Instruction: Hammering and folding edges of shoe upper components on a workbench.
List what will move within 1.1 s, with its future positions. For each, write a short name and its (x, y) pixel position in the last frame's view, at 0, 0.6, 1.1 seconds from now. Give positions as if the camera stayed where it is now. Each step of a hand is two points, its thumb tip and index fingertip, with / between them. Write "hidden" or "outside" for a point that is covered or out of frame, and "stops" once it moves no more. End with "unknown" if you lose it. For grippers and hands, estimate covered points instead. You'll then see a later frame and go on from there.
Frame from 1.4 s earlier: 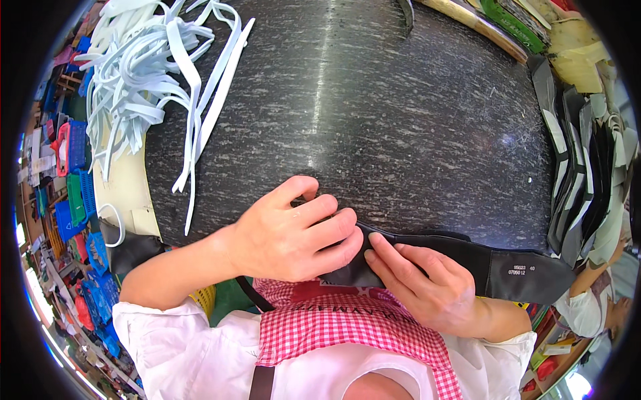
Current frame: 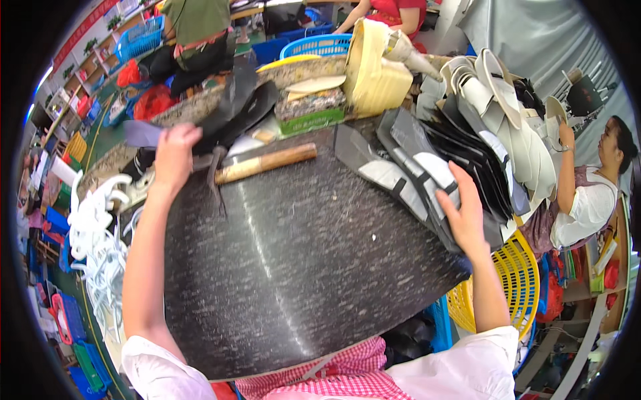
black shoe upper with printed size label: (208, 120) (204, 137) (204, 137)
black and grey shoe upper with white reinforcement: (433, 180) (481, 232) (266, 317)
left hand: (186, 144)/(195, 131) (387, 198)/(392, 179) (174, 260)/(170, 260)
right hand: (438, 196)/(452, 165) (476, 270)/(489, 233) (308, 348)/(281, 318)

